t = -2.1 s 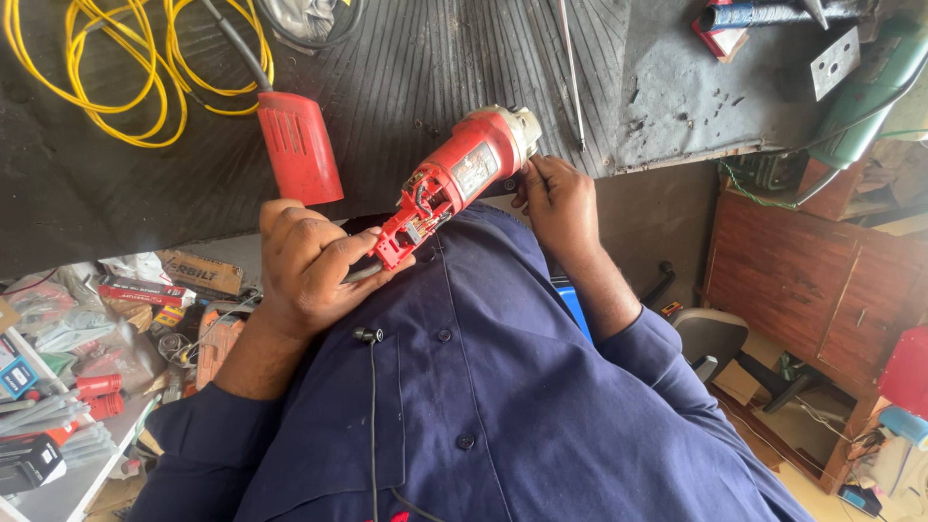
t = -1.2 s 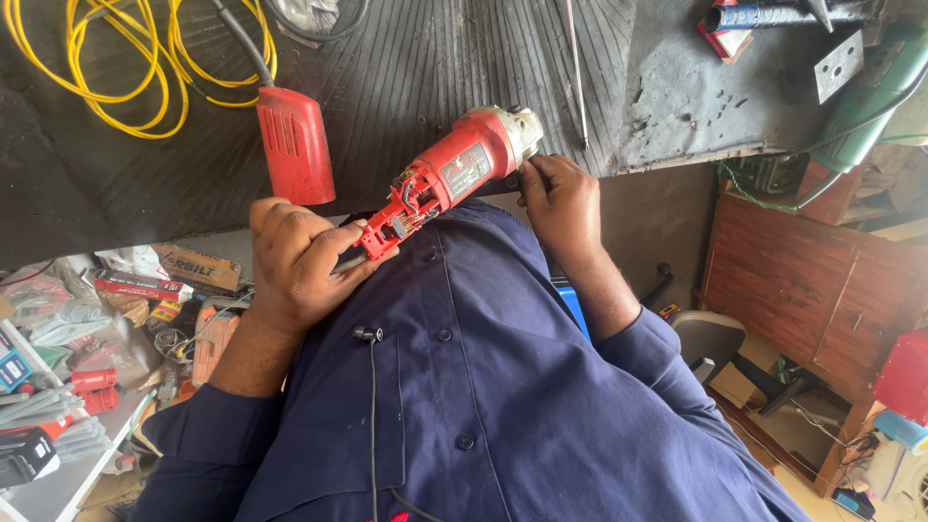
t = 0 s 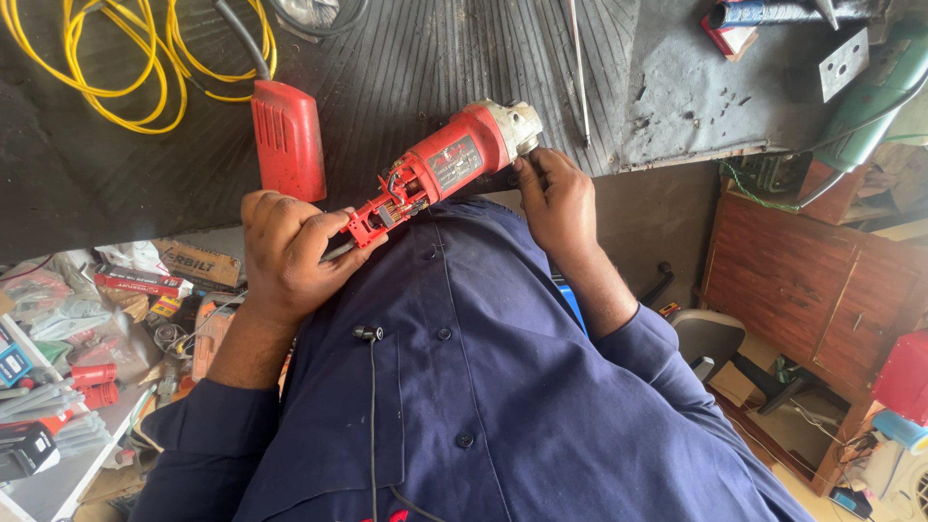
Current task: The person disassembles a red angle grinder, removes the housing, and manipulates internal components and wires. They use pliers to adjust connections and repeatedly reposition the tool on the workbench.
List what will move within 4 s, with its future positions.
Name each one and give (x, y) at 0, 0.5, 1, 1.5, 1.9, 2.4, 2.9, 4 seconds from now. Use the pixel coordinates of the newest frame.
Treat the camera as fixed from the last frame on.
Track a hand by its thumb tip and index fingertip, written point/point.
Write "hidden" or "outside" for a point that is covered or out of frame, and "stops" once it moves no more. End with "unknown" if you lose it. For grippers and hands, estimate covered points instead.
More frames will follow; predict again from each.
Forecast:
red angle grinder: (448, 162) (447, 159) (467, 164) (495, 155) (500, 158) (476, 180) (505, 193) (498, 235)
left hand: (379, 238)/(344, 220) (381, 234)/(343, 216) (407, 251)/(354, 228) (438, 263)/(378, 256) (447, 265)/(388, 272) (431, 239)/(425, 232) (444, 246)/(446, 243) (455, 303)/(446, 286)
right hand: (518, 161)/(526, 170) (540, 146)/(526, 165) (565, 153)/(551, 176) (570, 185)/(597, 166) (514, 213)/(597, 111) (489, 220)/(544, 120) (526, 215)/(565, 137) (517, 245)/(552, 183)

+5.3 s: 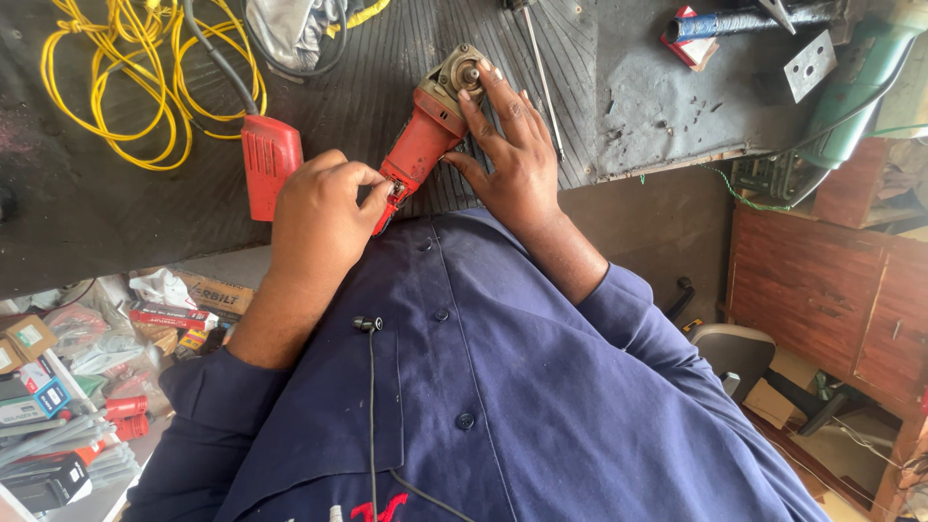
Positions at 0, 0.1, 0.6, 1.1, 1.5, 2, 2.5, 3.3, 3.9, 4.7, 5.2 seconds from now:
red angle grinder: (422, 142) (418, 141) (414, 137) (411, 135) (413, 134) (417, 146) (403, 152) (373, 152) (393, 170) (401, 167) (408, 176)
left hand: (390, 188)/(373, 185) (385, 189)/(370, 186) (381, 201)/(366, 202) (373, 192)/(359, 193) (382, 180)/(376, 172) (355, 188)/(335, 180) (366, 236)/(314, 196) (320, 226)/(290, 220) (343, 192)/(337, 183) (342, 191)/(338, 182) (336, 225)/(357, 201)
right hand: (448, 163)/(461, 94) (444, 161)/(457, 93) (440, 160)/(454, 88) (440, 160)/(454, 87) (440, 160)/(454, 86) (449, 147)/(488, 91) (460, 94)/(481, 71) (497, 70)/(455, 77) (502, 66)/(458, 91) (520, 54)/(464, 85) (535, 68)/(475, 96)

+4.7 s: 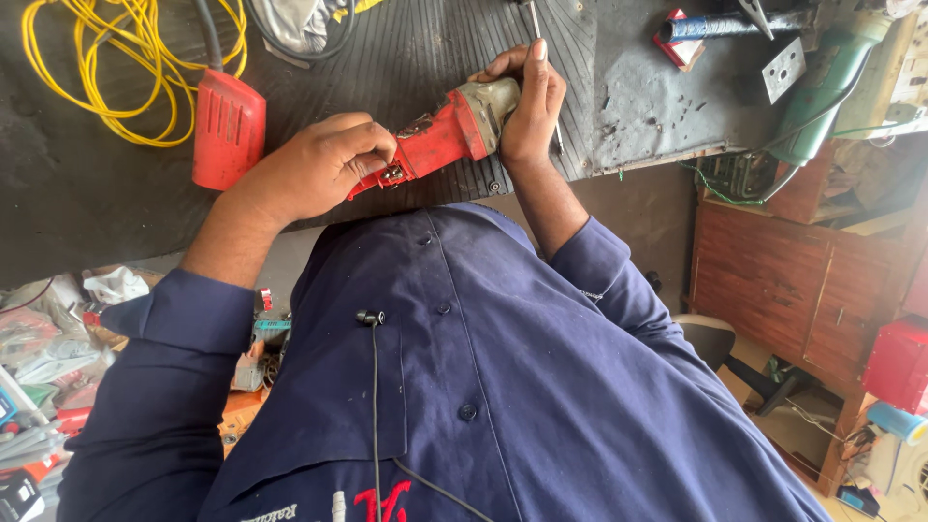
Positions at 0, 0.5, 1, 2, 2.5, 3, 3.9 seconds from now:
red angle grinder: (434, 142) (441, 150) (446, 146) (435, 144) (411, 138) (445, 133) (456, 120)
left hand: (381, 164)/(379, 155) (378, 195)/(402, 171) (391, 180)/(384, 169) (343, 111)/(353, 105) outside outside (374, 181)/(350, 144)
right hand: (550, 36)/(493, 66) (562, 50)/(502, 76) (566, 30)/(506, 63) (530, 53)/(487, 64) (491, 113)/(527, 84) (537, 165)/(544, 149) (575, 51)/(527, 57)

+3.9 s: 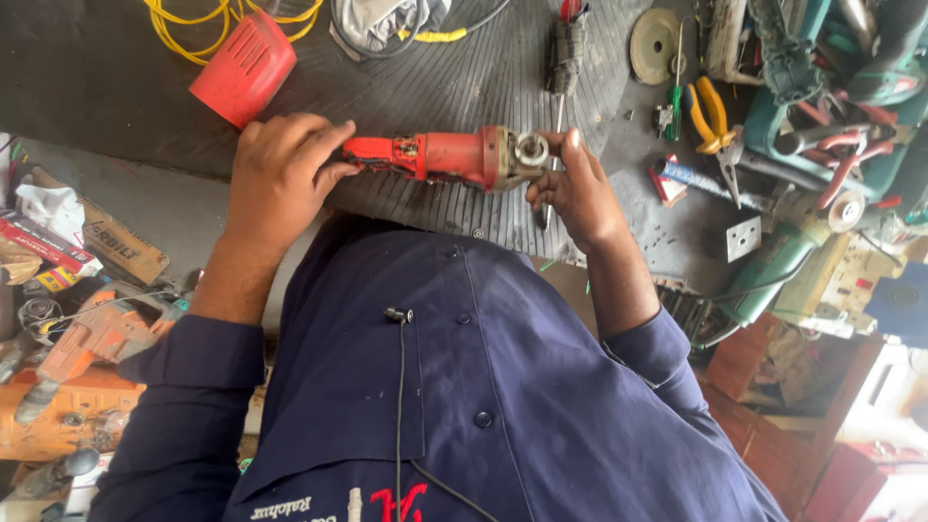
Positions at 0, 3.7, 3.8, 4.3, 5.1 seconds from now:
red angle grinder: (450, 155) (450, 174) (450, 174) (450, 174) (433, 168)
left hand: (353, 174)/(346, 130) (224, 105)/(219, 112) (223, 102)/(217, 106) (361, 195)/(370, 180) (281, 164)/(283, 135)
right hand: (569, 137)/(529, 134) (825, 246)/(857, 263) (827, 244)/(854, 256) (838, 210)/(844, 211) (501, 204)/(529, 147)

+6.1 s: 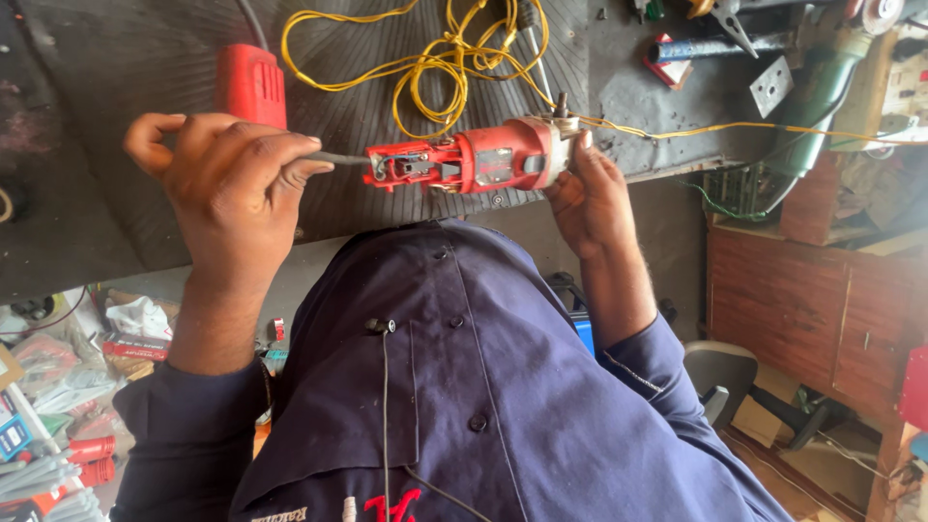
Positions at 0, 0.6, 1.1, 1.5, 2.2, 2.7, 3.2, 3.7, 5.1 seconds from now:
red angle grinder: (478, 160) (502, 135) (508, 127) (516, 128) (486, 130) (488, 151) (511, 115) (520, 129) (555, 134)
red plastic housing cover: (252, 87) (293, 111) (312, 139) (296, 149) (271, 146) hidden hidden outside outside
left hand: (320, 159)/(308, 158) (374, 164)/(356, 164) (383, 176)/(369, 179) (368, 186)/(353, 191) (322, 179)/(303, 178) (362, 112)/(346, 106) unknown
right hand: (592, 135)/(555, 126) (561, 156)/(560, 116) (566, 145)/(552, 110) (569, 153)/(550, 98) (633, 156)/(551, 115) (500, 217)/(514, 138) (485, 186)/(476, 134) (484, 168)/(489, 138) (514, 169)/(517, 137)

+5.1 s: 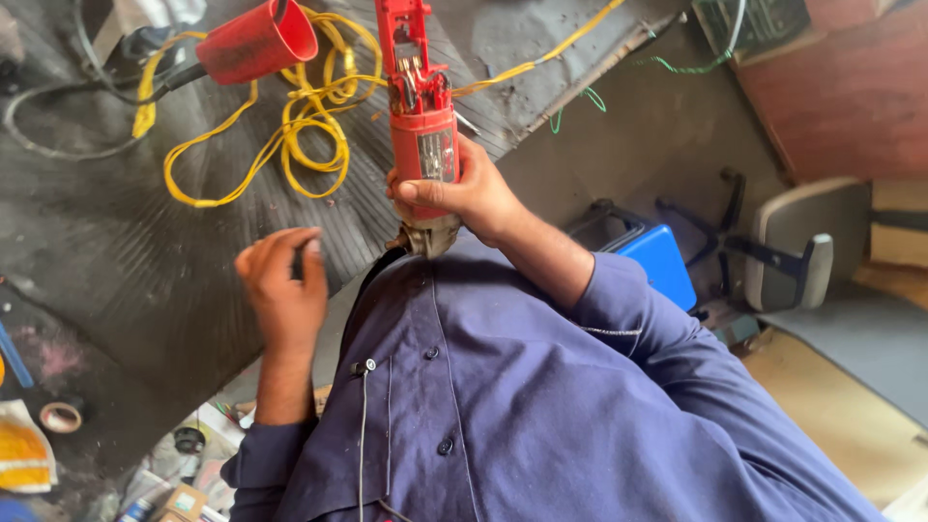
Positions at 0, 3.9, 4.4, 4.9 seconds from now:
red angle grinder: (423, 133) (652, 7) outside (586, 23)
red plastic housing cover: (257, 42) hidden outside outside
right hand: (407, 189)/(404, 149) (641, 45)/(634, 25) (632, 42)/(618, 13) (572, 86)/(549, 60)

